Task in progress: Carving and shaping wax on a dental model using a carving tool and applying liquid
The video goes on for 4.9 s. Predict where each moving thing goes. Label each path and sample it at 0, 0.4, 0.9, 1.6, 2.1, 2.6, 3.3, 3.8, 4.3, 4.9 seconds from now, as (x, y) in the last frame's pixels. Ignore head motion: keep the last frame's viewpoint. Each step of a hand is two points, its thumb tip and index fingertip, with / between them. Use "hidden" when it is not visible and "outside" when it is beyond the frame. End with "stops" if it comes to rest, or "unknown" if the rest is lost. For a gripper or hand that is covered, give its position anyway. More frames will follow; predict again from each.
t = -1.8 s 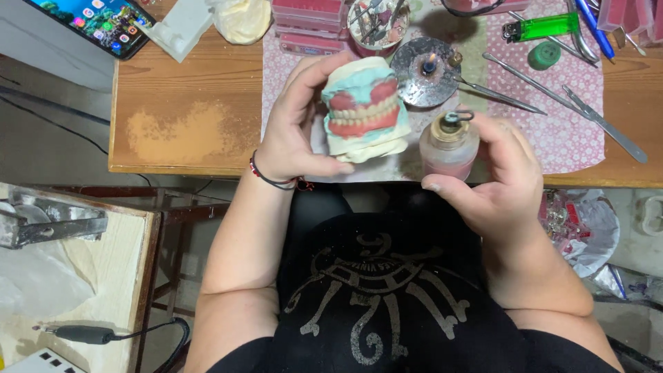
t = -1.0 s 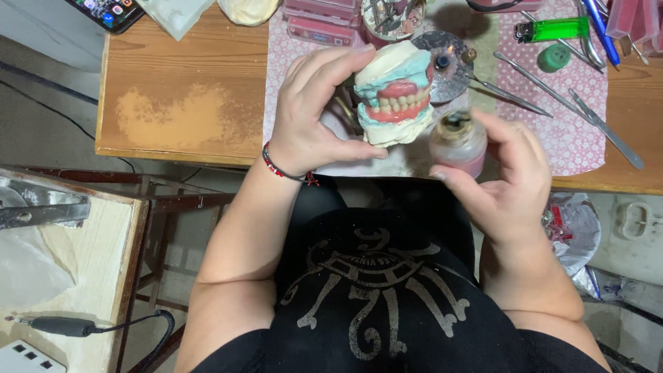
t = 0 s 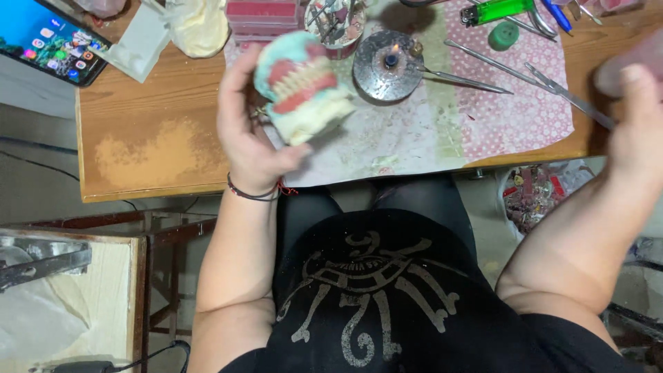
wax denture model on brass articulator: (300, 88) (298, 87) (273, 92) (260, 101) (260, 101) (259, 103) (263, 105) (269, 108) stops
left hand: (309, 143)/(257, 55) (318, 140)/(246, 44) (295, 141)/(234, 54) (289, 152)/(224, 60) (288, 149)/(223, 59) (286, 149)/(224, 61) (290, 154)/(228, 63) (292, 160)/(230, 68) (291, 158)/(230, 65) (296, 160)/(232, 63)
right hand: (632, 73)/(636, 58) (636, 67)/(652, 39) (630, 95)/(626, 91) (410, 116)/(416, 119) (353, 119)/(345, 104) (364, 114)/(358, 115) (613, 188)/(624, 185) (617, 171)/(621, 178) (650, 138)/(649, 136) (529, 84)/(523, 63)

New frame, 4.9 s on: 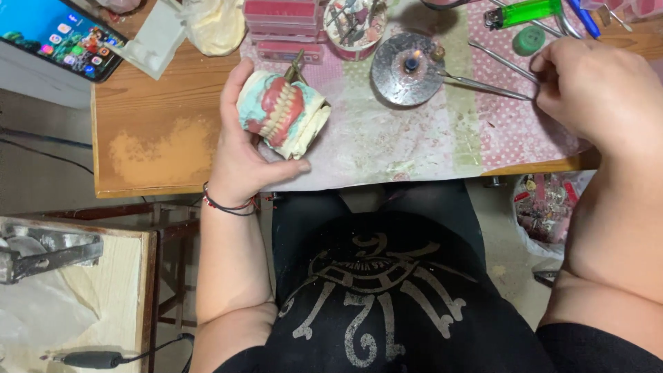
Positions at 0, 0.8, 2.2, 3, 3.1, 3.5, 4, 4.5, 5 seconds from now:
wax denture model on brass articulator: (282, 112) (276, 115) (285, 102) (279, 110) (270, 116) (281, 115) (295, 118) (347, 119) (342, 118)
thin double-ended metal wax carver: (518, 69) (454, 115) (400, 155) (393, 173) (394, 174) (396, 173) (420, 173) (455, 189) (430, 203)
left hand: (308, 165)/(247, 65) (298, 184)/(236, 67) (281, 108)/(235, 52) (243, 127)/(211, 108) (246, 145)/(225, 138) (314, 170)/(294, 135) (335, 177)/(315, 143) (364, 164)/(345, 159) (370, 152)/(359, 146)
right hand: (550, 90)/(544, 69) (401, 116)/(416, 113) (358, 134)/(359, 118) (346, 163)/(371, 157) (349, 163)/(375, 157) (353, 162)/(377, 155) (369, 162)/(394, 156) (395, 179)/(420, 173) (378, 185)/(402, 188)

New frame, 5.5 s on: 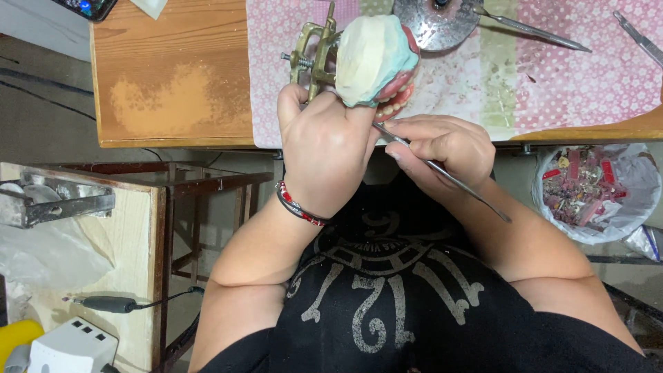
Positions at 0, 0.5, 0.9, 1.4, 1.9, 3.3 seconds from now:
thin double-ended metal wax carver: (440, 171) (453, 171) (458, 170) (461, 171) (469, 165) (464, 170)
left hand: (378, 110)/(388, 96) (382, 114)/(376, 122) (388, 121)/(371, 129) (389, 121)/(371, 129) (390, 117)/(381, 109) (387, 124)/(390, 94)
right hand: (389, 146)/(411, 151) (401, 143)/(421, 157) (407, 141)/(432, 154) (409, 138)/(439, 153) (419, 127)/(445, 148) (409, 129)/(427, 145)

